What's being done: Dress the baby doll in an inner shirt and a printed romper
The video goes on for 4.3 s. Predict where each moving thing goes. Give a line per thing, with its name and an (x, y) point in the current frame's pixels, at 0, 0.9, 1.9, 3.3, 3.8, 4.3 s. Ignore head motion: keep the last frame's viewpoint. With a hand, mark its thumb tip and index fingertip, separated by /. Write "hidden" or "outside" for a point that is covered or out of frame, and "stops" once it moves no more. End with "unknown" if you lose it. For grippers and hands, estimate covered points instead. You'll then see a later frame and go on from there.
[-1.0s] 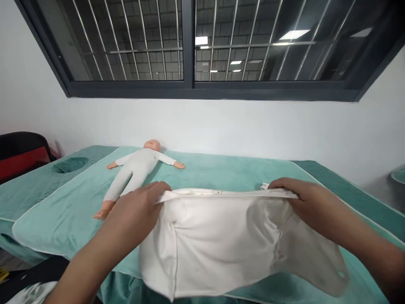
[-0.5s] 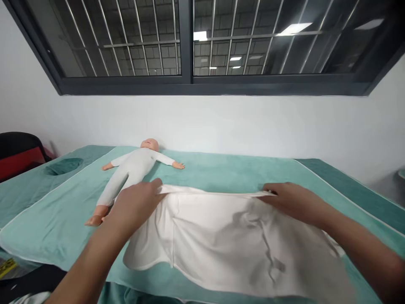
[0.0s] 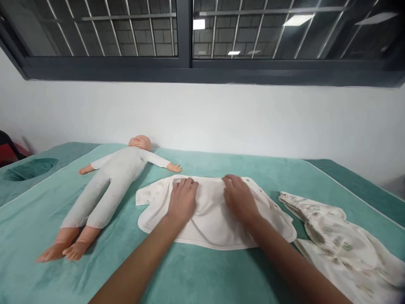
white baby inner shirt: (211, 213) (208, 195) (212, 198) (205, 202) stops
left hand: (188, 189)/(194, 183) (196, 181)/(196, 175) (179, 222)/(187, 219) (164, 184)/(167, 181) stops
right hand: (228, 187)/(224, 181) (217, 179)/(218, 175) (246, 225)/(245, 228) (199, 177)/(203, 169) (207, 177)/(211, 173) (203, 179)/(208, 171)

